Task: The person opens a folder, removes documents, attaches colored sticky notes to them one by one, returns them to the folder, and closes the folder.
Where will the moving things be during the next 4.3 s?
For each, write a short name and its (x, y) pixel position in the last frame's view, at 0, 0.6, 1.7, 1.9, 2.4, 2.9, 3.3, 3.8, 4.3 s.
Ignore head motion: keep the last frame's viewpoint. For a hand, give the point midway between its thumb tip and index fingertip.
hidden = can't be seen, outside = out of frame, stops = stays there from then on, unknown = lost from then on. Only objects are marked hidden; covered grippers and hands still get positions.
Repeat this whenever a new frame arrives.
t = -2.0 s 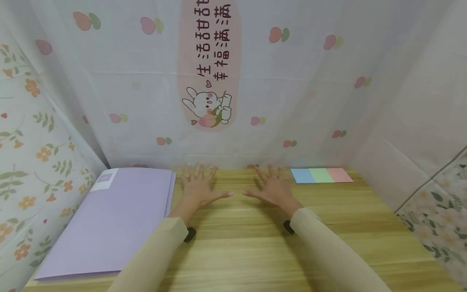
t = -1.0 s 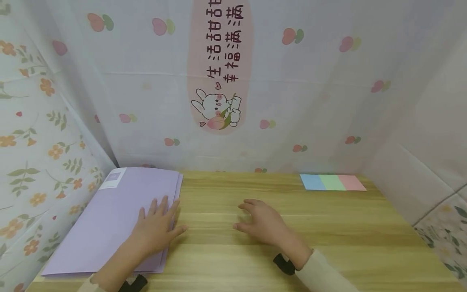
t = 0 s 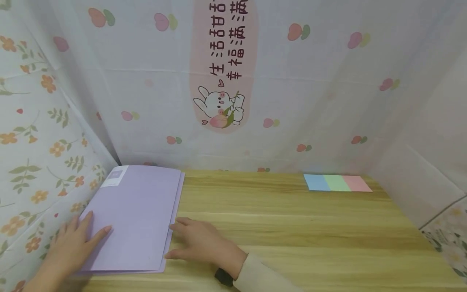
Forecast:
purple folder: (127, 214) (129, 215) (149, 218) (157, 218) (177, 219) (193, 220) (207, 222) (222, 222) (240, 218)
left hand: (98, 220) (99, 221) (120, 225) (127, 225) (148, 226) (168, 229) (183, 234) (202, 238) (227, 240)
right hand: (169, 243) (154, 258) (173, 265) (180, 266) (200, 266) (219, 267) (236, 269) (255, 267) (277, 256)

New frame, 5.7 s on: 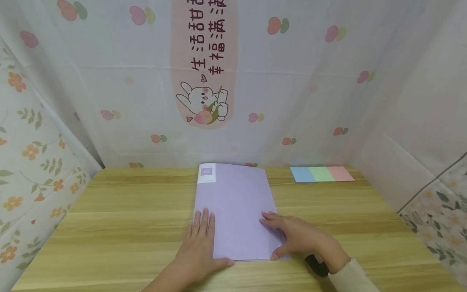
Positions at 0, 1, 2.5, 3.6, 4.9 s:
purple folder: (236, 209) (236, 209) (232, 203) (212, 207) (196, 207)
left hand: (225, 239) (233, 241) (217, 233) (168, 225) (137, 213)
right hand: (268, 239) (282, 211) (278, 228) unknown

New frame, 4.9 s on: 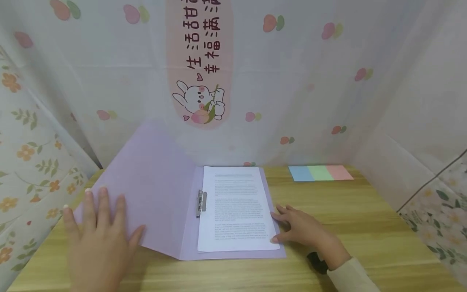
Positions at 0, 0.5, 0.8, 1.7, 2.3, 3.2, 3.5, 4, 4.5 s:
left hand: (132, 213) (121, 226) (122, 231) (127, 236) (127, 237) unknown

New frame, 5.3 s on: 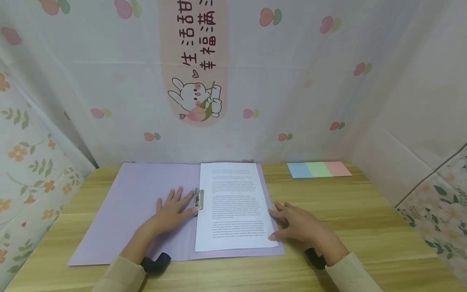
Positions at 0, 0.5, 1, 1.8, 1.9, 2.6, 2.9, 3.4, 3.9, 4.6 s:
left hand: (197, 200) (198, 209) (196, 222) (201, 226) (200, 226) (194, 212) (194, 213) (195, 211) (191, 207) (194, 188)

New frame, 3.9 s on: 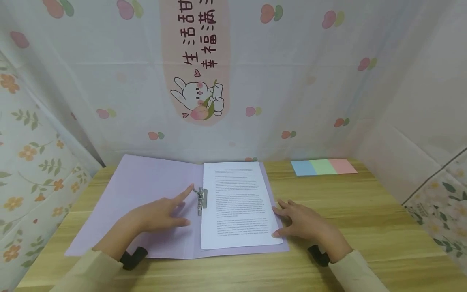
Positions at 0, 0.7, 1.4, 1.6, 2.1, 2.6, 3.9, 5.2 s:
stack of printed white documents: (237, 204) (237, 204) (237, 204) (237, 204) (237, 204) (238, 204) (239, 204) (252, 197)
left hand: (195, 204) (198, 186) (202, 182) (202, 183) (198, 195) (201, 202) stops
right hand: (276, 222) (276, 223) (276, 223) (277, 223) (277, 223) (272, 219) (279, 190) (285, 197)

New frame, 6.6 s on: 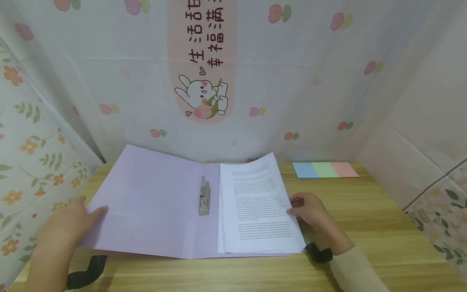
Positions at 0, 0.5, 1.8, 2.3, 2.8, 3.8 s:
purple folder: (190, 207) (190, 207) (191, 206) (191, 206) (173, 209) (172, 212)
left hand: (94, 205) (96, 204) (114, 192) (129, 213) (88, 216) (190, 243)
right hand: (291, 208) (291, 203) (296, 199) (298, 202) (293, 205) (291, 206)

